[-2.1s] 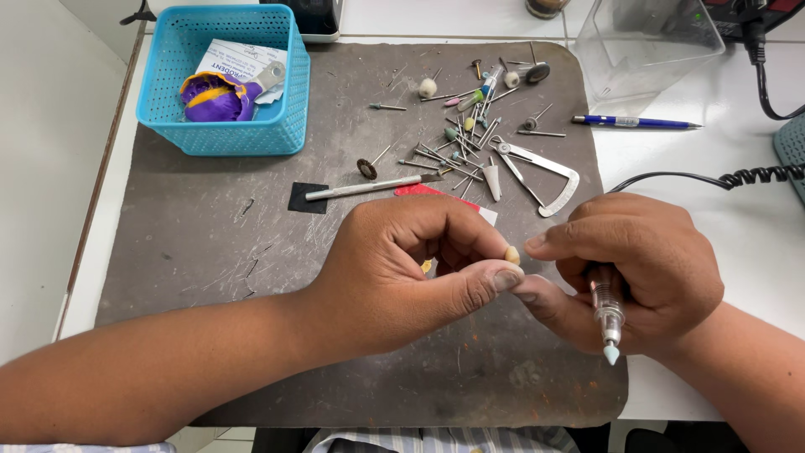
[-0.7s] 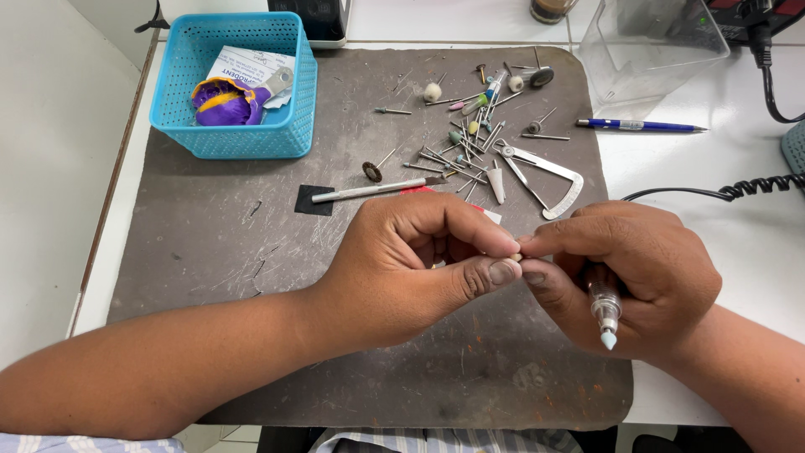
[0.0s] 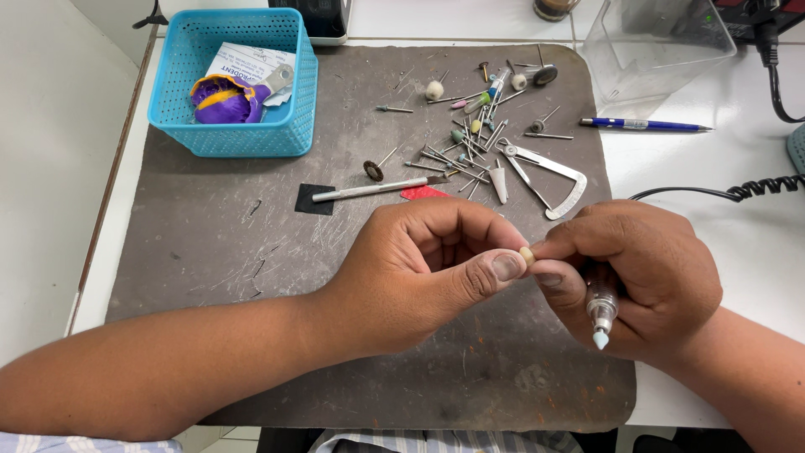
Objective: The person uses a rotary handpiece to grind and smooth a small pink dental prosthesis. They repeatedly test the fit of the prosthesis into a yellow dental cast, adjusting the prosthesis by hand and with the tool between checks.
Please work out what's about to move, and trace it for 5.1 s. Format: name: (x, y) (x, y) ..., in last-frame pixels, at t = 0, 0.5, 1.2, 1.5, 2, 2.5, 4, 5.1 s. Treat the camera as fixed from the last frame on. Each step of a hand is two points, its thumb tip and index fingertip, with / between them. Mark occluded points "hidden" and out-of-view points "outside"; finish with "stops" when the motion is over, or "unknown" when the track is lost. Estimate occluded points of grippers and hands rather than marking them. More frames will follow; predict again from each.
rotary handpiece with pale blue bit: (601, 297) (583, 282) (588, 275) (578, 280) (564, 249) (516, 245) (474, 200) (480, 193)
small tooth-shaped dental prosthesis: (526, 255) (512, 239) (509, 244) (503, 239) (480, 245) (464, 248) (418, 191) (430, 184)
left hand: (509, 267)/(519, 256) (496, 252)/(507, 241) (492, 264)/(505, 249) (483, 263)/(495, 244) (473, 269)/(463, 250) (464, 274)/(453, 255) (412, 222)/(407, 195) (427, 207)/(419, 190)
right hand: (530, 270)/(547, 252) (516, 255)/(536, 238) (523, 255)/(547, 226) (508, 254)/(527, 219) (498, 266)/(534, 232) (470, 263)/(529, 245) (429, 218)/(491, 205) (436, 215)/(501, 201)

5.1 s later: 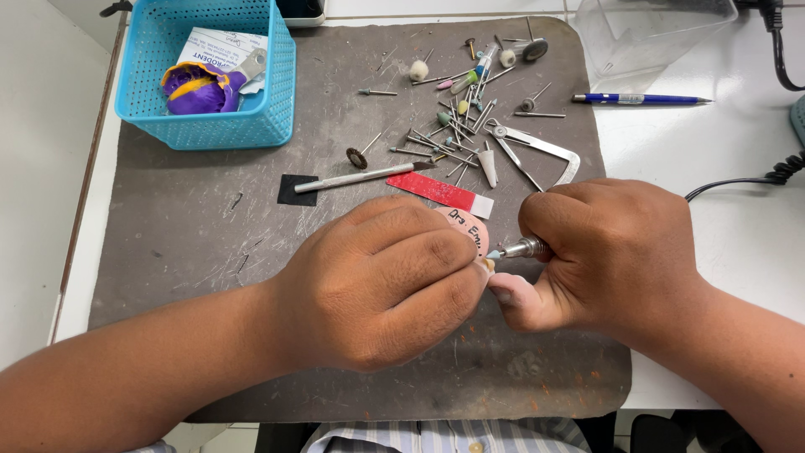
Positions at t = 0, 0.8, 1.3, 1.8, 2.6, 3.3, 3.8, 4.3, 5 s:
rotary handpiece with pale blue bit: (532, 247) (537, 250) (547, 231) (538, 236) (539, 240) (545, 244) (540, 238) (546, 239) (634, 327)
small tooth-shaped dental prosthesis: (487, 264) (492, 261) (505, 242) (495, 251) (497, 255) (496, 252) (498, 253) (506, 254) (523, 279)
left hand: (482, 292)/(474, 275) (486, 293)/(478, 271) (497, 278)/(493, 254) (486, 286)/(482, 263) (487, 290)/(483, 267) (495, 286)/(482, 266) (492, 292)/(484, 264) (488, 288)/(490, 266) (493, 293)/(488, 285)
right hand: (480, 276)/(555, 253) (486, 278)/(559, 251) (490, 263)/(567, 234) (483, 272)/(559, 237) (482, 278)/(559, 242) (483, 273)/(571, 245) (481, 275)/(563, 242) (492, 271)/(571, 244) (535, 290)/(568, 235)

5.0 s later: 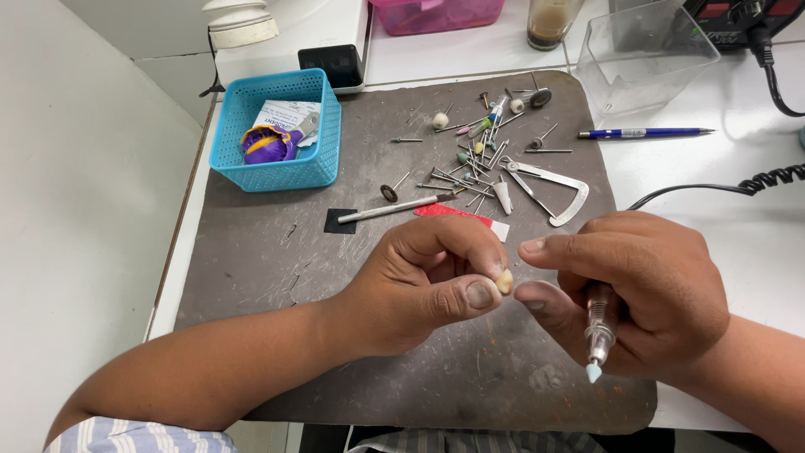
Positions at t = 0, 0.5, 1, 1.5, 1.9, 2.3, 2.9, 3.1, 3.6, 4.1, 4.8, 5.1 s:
rotary handpiece with pale blue bit: (602, 321) (574, 310) (586, 282) (587, 271) (583, 281) (594, 235) (632, 185) (628, 174) (621, 195) (606, 206) (608, 199) (601, 214)
small tooth-shaped dental prosthesis: (504, 282) (510, 263) (509, 256) (510, 238) (528, 223) (544, 209) hidden hidden hidden (530, 218) stops
yellow dental cast: hidden hidden hidden hidden hidden (418, 269) (452, 197) (455, 187) (479, 212) (489, 222) (493, 229) (496, 235)
left hand: (478, 293)/(477, 288) (494, 280)/(503, 272) (488, 267)/(488, 272) (497, 242)/(507, 248) (501, 259)/(506, 256) (417, 273)/(433, 235) (451, 186)/(437, 176) (426, 155)/(431, 160) (445, 210)/(445, 196) (457, 214)/(459, 210) (464, 223)/(465, 220) (469, 232)/(464, 225)
right hand: (520, 294)/(539, 243) (518, 272)/(530, 252) (513, 266)/(521, 237) (521, 255)/(524, 227) (513, 260)/(522, 230) (540, 216)/(567, 206) (553, 191)/(569, 176) (550, 189)/(552, 168) (540, 211)/(549, 190) (544, 223)/(544, 207) (543, 227)/(541, 211) (544, 238)/(540, 223)

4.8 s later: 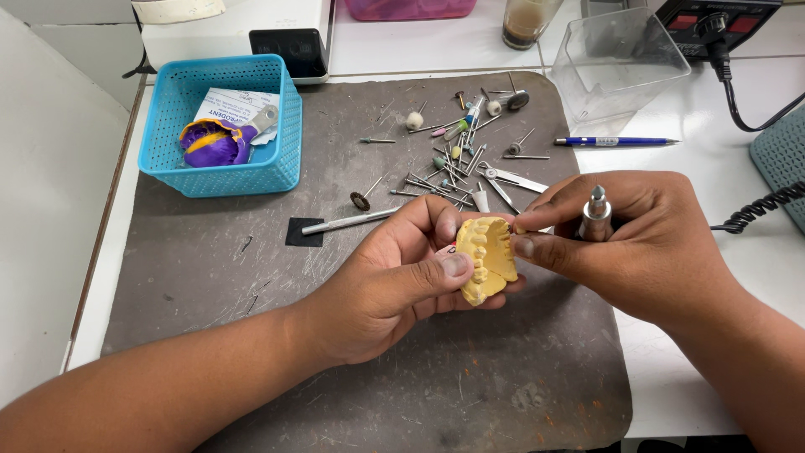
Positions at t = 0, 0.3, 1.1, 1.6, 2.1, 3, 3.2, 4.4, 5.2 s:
rotary handpiece with pale blue bit: (596, 220) (588, 235) (571, 226) (570, 226) (589, 241) (613, 226) (588, 238) (563, 244) (558, 303)
small tooth-shaped dental prosthesis: (513, 234) (512, 233) (507, 231) hidden hidden (495, 222) hidden hidden (489, 257)
yellow dental cast: (487, 258) (489, 264) (483, 254) (484, 257) (488, 264) (461, 238) (448, 249) (448, 270) (468, 253)
left hand: (457, 253)/(454, 245) (462, 263)/(453, 251) (462, 255)/(454, 241) (462, 260)/(453, 239) (473, 273)/(466, 243) (416, 207)/(468, 193) (427, 226)/(473, 201) (463, 272)/(483, 248) (467, 271)/(478, 209)
right hand: (530, 248)/(527, 230) (529, 258)/(526, 242) (517, 247)/(515, 223) (521, 239)/(520, 221) (528, 247)/(539, 233) (547, 215)/(559, 212) (530, 222)/(548, 208) (518, 236)/(529, 224) (496, 271)/(512, 233)

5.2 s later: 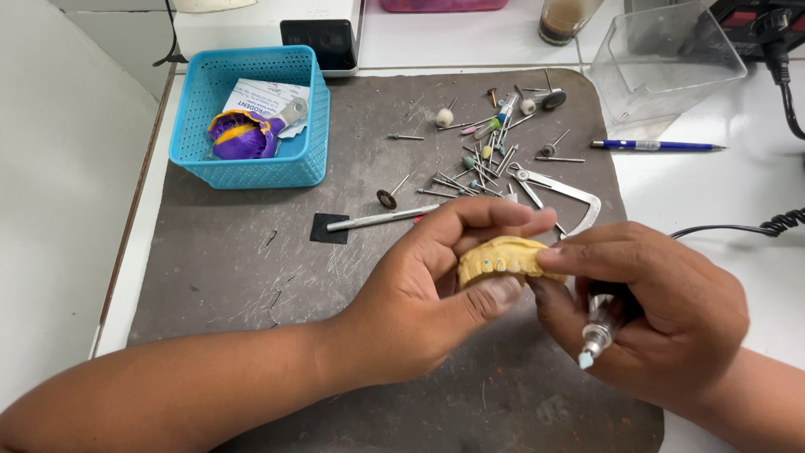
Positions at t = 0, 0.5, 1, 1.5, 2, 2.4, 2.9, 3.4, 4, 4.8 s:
rotary handpiece with pale blue bit: (602, 320) (619, 316) (614, 311) (610, 317) (608, 326) (600, 339) (593, 346) (592, 354) (587, 332) (575, 325)
small tooth-shaped dental prosthesis: (530, 268) (526, 254) (527, 255) (524, 259) (525, 269) (519, 281) (512, 285) (514, 295) (512, 275) hidden
yellow dental cast: (507, 263) (519, 272) (515, 270) (514, 275) (515, 265) (516, 271) (513, 277) (516, 285) (498, 275) (512, 286)
left hand: (508, 283)/(521, 218) (507, 277)/(531, 221) (505, 278)/(515, 226) (503, 275)/(515, 236) (503, 286)/(519, 240) (513, 301)/(519, 244) (503, 303)/(517, 248) (500, 309)/(512, 265) (503, 299)/(494, 249) (507, 316)/(503, 280)
right hand: (534, 282)/(554, 243) (551, 278)/(576, 247) (549, 280)/(576, 251) (548, 287)/(567, 252) (552, 297)/(568, 257) (536, 296)/(560, 268) (541, 293)/(552, 271) (544, 313)/(558, 289) (523, 302)/(544, 264) (526, 302)/(548, 269)

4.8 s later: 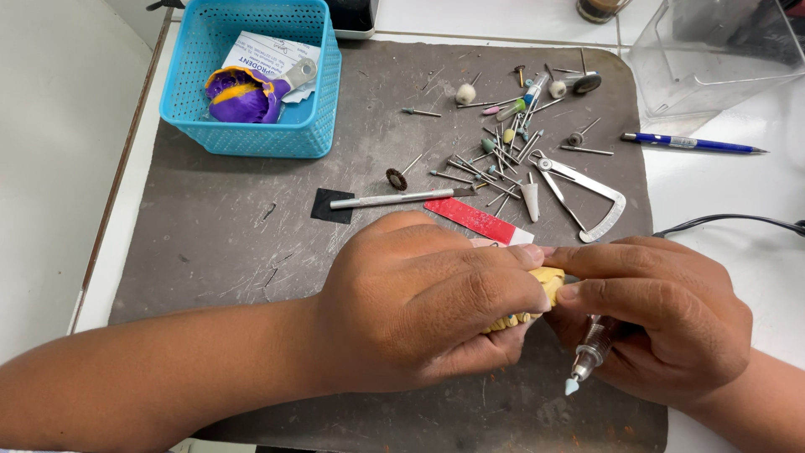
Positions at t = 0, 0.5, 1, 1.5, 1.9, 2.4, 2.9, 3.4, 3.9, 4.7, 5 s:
rotary handpiece with pale blue bit: (596, 342) (596, 346) (602, 354) (598, 347) (589, 340) (593, 223) (626, 371) (628, 331) (639, 264) (594, 283) (590, 286)
small tooth-shaped dental prosthesis: hidden hidden (532, 301) (529, 289) (525, 289) (509, 252) (529, 276) (547, 298) (550, 289) stops
yellow dental cast: (533, 296) (535, 297) (522, 292) (519, 286) (516, 281) (534, 216) (536, 226) stops
left hand: (524, 329)/(530, 295) (525, 325)/(534, 296) (526, 321)/(524, 283) (519, 305)/(519, 280) (519, 304)/(512, 274) (507, 276)/(487, 246) (525, 315)/(524, 226) (528, 299)/(522, 222) (528, 288)/(518, 224) (525, 285)/(491, 242) (524, 288)/(490, 244)
right hand: (541, 310)/(574, 279) (537, 311)/(577, 281) (540, 311)/(574, 281) (539, 307)/(569, 280) (537, 302)/(566, 280) (575, 232)/(582, 193) (553, 326)/(557, 286) (555, 309)/(581, 264) (597, 265)/(617, 254) (522, 305)/(606, 280) (521, 303)/(604, 286)

